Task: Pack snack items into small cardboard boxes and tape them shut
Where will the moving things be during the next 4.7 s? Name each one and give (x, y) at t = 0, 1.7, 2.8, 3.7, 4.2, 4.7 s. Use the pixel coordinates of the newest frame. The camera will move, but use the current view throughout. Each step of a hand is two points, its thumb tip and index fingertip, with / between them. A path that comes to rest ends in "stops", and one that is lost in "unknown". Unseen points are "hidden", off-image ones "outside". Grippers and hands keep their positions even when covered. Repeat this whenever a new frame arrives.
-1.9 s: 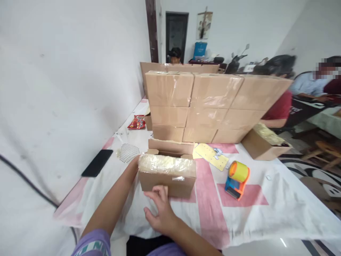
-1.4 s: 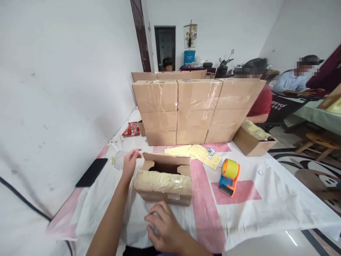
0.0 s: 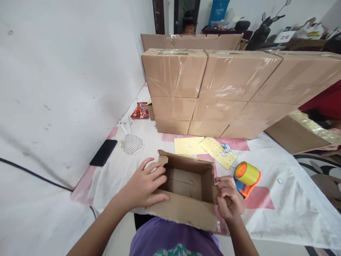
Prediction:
small cardboard box with taped flaps: (185, 191) (191, 182) (190, 187) (199, 195) (187, 191) (189, 188)
small white drink carton: hidden hidden (199, 179) (199, 190) (212, 186) hidden
right hand: (219, 190)/(222, 199) (235, 199)/(230, 192) (235, 198)/(231, 192) (235, 196)/(229, 190) (233, 196)/(228, 190) (231, 193)/(227, 188)

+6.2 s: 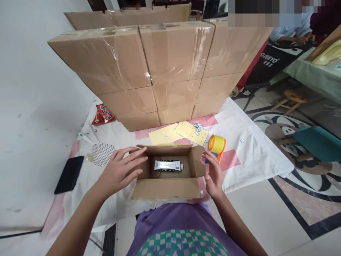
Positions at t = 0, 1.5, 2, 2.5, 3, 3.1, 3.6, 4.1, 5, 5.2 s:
small cardboard box with taped flaps: (168, 172) (169, 167) (178, 169) (172, 170) (167, 166) (167, 168) (171, 168) (173, 169) (171, 182) (171, 182)
orange and blue tape dispenser with yellow roll: (215, 149) (215, 149) (215, 149) (215, 149) (215, 149) (214, 152) (212, 150) (209, 150) (217, 183) (231, 175)
right hand: (206, 174)/(205, 157) (191, 159)/(192, 142) (196, 165)/(187, 159) (195, 163)/(185, 158) (223, 158)/(228, 151) (216, 157)/(220, 150) (214, 148)/(213, 146) (213, 149)/(209, 146) (236, 185)/(218, 183) (259, 178)/(235, 172)

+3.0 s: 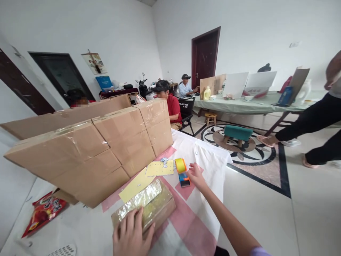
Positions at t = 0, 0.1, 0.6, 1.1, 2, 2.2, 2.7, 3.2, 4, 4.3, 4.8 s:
small cardboard box with taped flaps: (144, 210) (144, 212) (149, 210) (149, 208) (150, 221) stops
orange and blue tape dispenser with yellow roll: (182, 172) (182, 173) (180, 172) (177, 174) (189, 194) (192, 180) (209, 225) (237, 198) (184, 172) stops
strip of clear tape: hidden hidden hidden hidden hidden (199, 215) hidden hidden (146, 227) (147, 214) (132, 213)
left hand: (147, 223)/(142, 210) (147, 223)/(141, 209) (149, 223)/(140, 207) (150, 221)/(143, 205) (198, 212)/(200, 219) (201, 218)/(202, 225) outside outside (149, 226)/(146, 226) (149, 226)/(136, 212) (131, 229)/(106, 225)
right hand: (186, 172)/(188, 165) (182, 175)/(183, 168) (178, 169)/(178, 168) (177, 170)/(174, 170) (195, 183)/(189, 192) (200, 169)/(192, 175) (214, 198)/(212, 211) (237, 184)/(228, 194) (181, 166)/(182, 160) (154, 207)/(152, 200) (139, 201)/(137, 191)

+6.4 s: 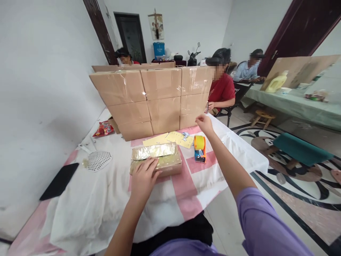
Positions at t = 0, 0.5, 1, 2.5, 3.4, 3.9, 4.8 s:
small white sticker label: hidden hidden (185, 133) (180, 157) (178, 156) (177, 157) hidden
left hand: (158, 169)/(160, 160) (158, 168)/(159, 157) (158, 168)/(158, 158) (159, 169)/(158, 158) (159, 168)/(159, 156) (160, 168)/(159, 155) (161, 167)/(158, 153)
right hand: (197, 121)/(194, 121) (181, 129)/(183, 129) (184, 134)/(185, 132) (179, 153)/(179, 158) (178, 157)/(177, 158) (178, 157)/(175, 156) (178, 160)/(173, 157)

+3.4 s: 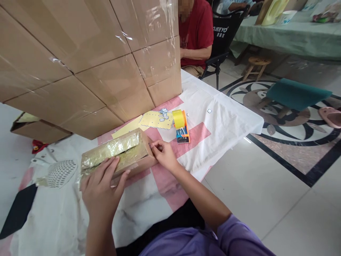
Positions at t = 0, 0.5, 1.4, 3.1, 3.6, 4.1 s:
small cardboard box with taped flaps: (118, 159) (118, 158) (114, 158) (111, 159) (122, 138) (203, 79)
small white sticker label: (151, 145) (151, 146) hidden (147, 152) (154, 148) hidden
right hand: (151, 146)/(150, 148) (152, 146)/(148, 145) (153, 149)/(146, 147) (146, 171)/(148, 140) (147, 176)/(155, 128) (212, 116)/(252, 81)

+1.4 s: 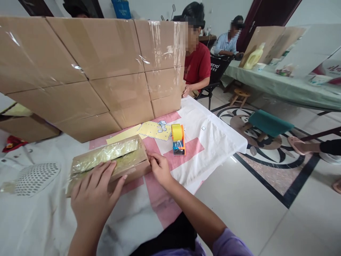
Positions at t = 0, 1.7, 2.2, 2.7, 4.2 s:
small cardboard box with taped flaps: (109, 164) (107, 165) (122, 144) (202, 102) (166, 95)
small white sticker label: hidden (144, 161) (153, 157) hidden hidden
right hand: (150, 158)/(144, 156) (142, 181)/(147, 149) (142, 186)/(155, 138) (208, 133)/(238, 110) (42, 143)/(31, 135)

